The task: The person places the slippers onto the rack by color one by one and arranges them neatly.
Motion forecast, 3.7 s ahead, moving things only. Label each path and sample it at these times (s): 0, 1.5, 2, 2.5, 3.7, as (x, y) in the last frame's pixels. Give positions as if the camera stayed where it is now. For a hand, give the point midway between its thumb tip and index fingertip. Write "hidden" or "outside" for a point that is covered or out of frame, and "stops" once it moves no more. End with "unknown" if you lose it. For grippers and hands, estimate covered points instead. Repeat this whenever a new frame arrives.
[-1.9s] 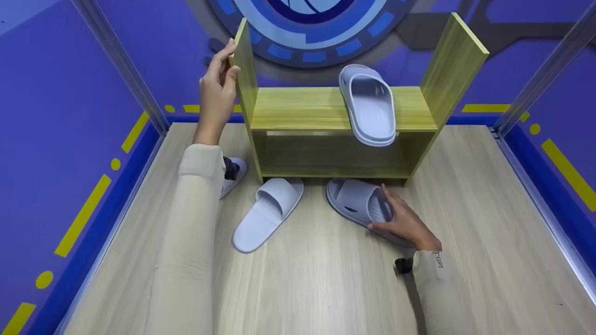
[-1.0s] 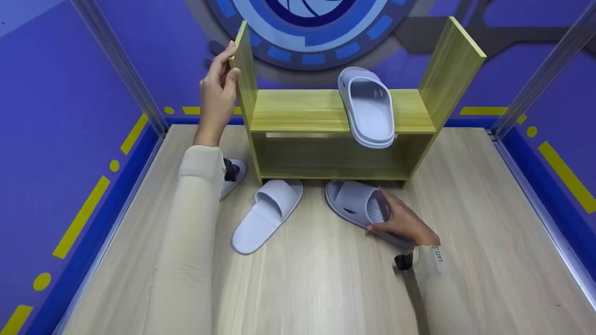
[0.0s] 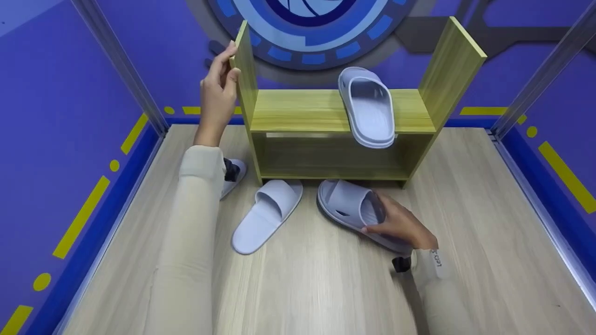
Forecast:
thick gray-blue slipper: (364, 215) (338, 200) (326, 186) (326, 155) (324, 109)
right hand: (371, 213) (351, 203) (341, 191) (340, 161) (332, 102)

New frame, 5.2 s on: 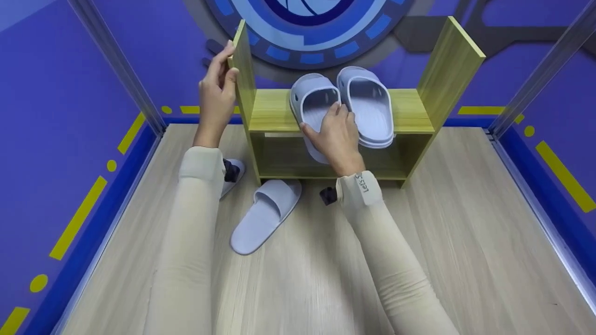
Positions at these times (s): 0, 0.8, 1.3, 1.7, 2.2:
left hand: (241, 62) (240, 63) (240, 62) (239, 62) (239, 102)
right hand: (324, 118) (323, 107) (323, 104) (326, 100) (356, 88)

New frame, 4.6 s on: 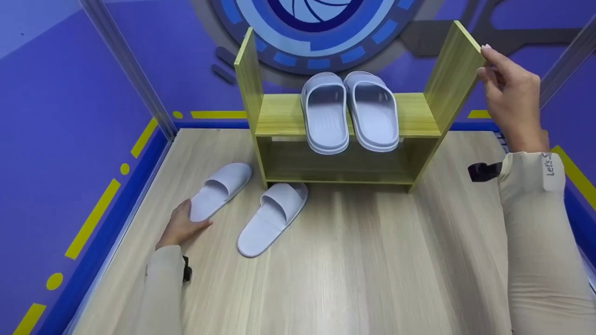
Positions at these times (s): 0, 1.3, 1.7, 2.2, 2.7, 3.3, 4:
thin pale lavender slipper: (216, 195) (215, 199) (215, 199) (218, 195) (215, 196) (223, 200) (246, 206)
left hand: (203, 213) (201, 216) (206, 213) (214, 202) (213, 203) (218, 208) (242, 213)

